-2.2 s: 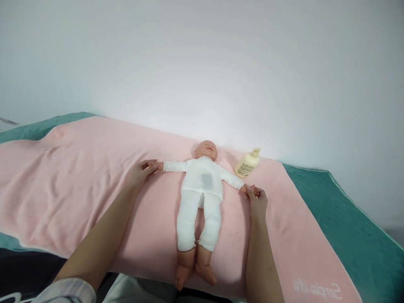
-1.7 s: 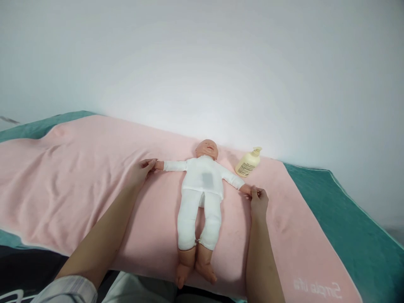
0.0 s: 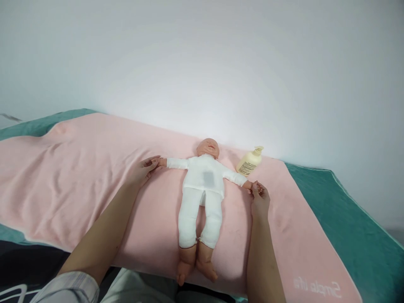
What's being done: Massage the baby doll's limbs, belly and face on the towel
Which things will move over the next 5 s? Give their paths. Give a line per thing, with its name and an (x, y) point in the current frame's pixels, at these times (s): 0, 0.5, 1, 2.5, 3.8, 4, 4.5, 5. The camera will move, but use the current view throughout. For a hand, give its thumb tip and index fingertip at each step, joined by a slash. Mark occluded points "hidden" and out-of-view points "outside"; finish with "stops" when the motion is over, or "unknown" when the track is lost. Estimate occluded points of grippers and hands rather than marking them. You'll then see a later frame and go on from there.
left hand: (158, 161)/(159, 157) (161, 161)/(161, 158) (158, 160)/(158, 156) (183, 276)/(193, 266) (194, 193)/(198, 186) (195, 195)/(198, 185) (187, 258)/(195, 241) (176, 269)/(187, 258)
right hand: (254, 183)/(255, 183) (254, 182)/(253, 188) (254, 182)/(254, 184) (254, 185)/(254, 181) (219, 191)/(215, 182) (221, 190)/(218, 182) (255, 184)/(254, 184) (255, 185)/(253, 187)

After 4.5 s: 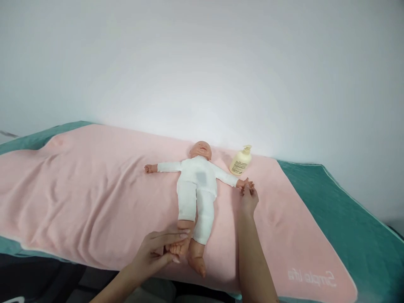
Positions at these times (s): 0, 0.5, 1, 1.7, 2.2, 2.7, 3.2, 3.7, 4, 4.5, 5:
left hand: (180, 253)/(186, 236) (171, 268)/(181, 255) (170, 245)/(177, 233) (186, 194)/(186, 182) (178, 246)/(184, 233) (173, 266)/(183, 254) (174, 222)/(174, 208) (184, 186)/(182, 177) (182, 214)/(182, 199) (174, 262)/(183, 245) (175, 263)/(183, 250)
right hand: (246, 181)/(246, 182) (247, 182)/(246, 185) (239, 181)/(244, 178) (211, 188)/(206, 179) (245, 179)/(245, 181) (244, 180)/(245, 183) (229, 179)/(234, 172) (208, 186)/(200, 179) (224, 181)/(226, 173) (245, 180)/(246, 183) (245, 181)/(245, 185)

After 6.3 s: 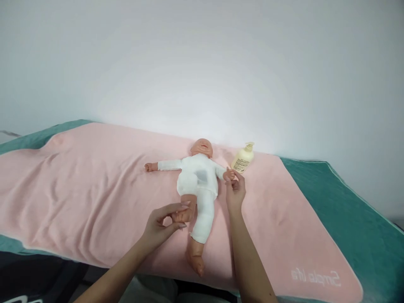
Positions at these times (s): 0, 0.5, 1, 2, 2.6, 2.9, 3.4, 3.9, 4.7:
left hand: (184, 221)/(184, 207) (177, 263)/(183, 250) (172, 256)/(179, 245) (181, 194)/(181, 182) (176, 259)/(183, 248) (177, 264)/(185, 252) (171, 236)/(180, 227) (187, 188)/(188, 178) (179, 266)/(188, 246)
right hand: (228, 177)/(232, 170) (248, 177)/(249, 179) (248, 176)/(248, 179) (213, 183)/(209, 175) (246, 177)/(247, 176) (246, 178)/(248, 181) (228, 179)/(232, 171) (210, 186)/(203, 179) (246, 178)/(247, 181)

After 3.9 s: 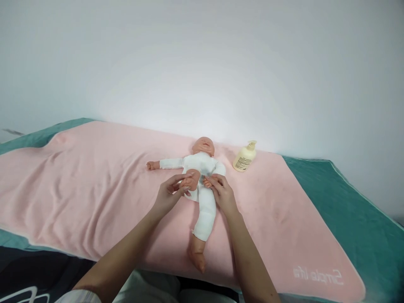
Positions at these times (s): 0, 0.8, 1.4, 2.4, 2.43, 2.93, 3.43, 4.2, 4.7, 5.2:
left hand: (189, 186)/(190, 177) (181, 264)/(191, 244) (172, 251)/(181, 237) (177, 195)/(179, 182) (176, 200)/(178, 186) (171, 258)/(179, 243) (166, 272)/(174, 249) unknown
right hand: (212, 185)/(205, 177) (248, 176)/(250, 180) (249, 175)/(251, 176) (224, 178)/(224, 170) (227, 177)/(229, 168) (252, 176)/(250, 181) (240, 211)/(250, 202) (194, 263)/(205, 252) (203, 260)/(209, 249) (216, 213)/(221, 195)

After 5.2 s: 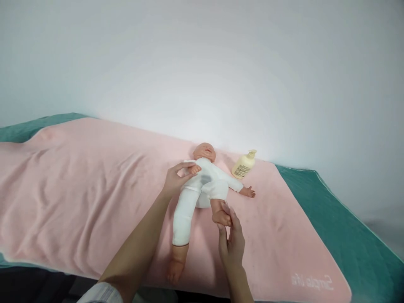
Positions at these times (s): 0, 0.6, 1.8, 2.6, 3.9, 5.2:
right hand: (222, 222)/(228, 205) (223, 215)/(227, 199) (214, 267)/(220, 249) (222, 207)/(226, 191) (210, 271)/(215, 253) (223, 238)/(226, 221)

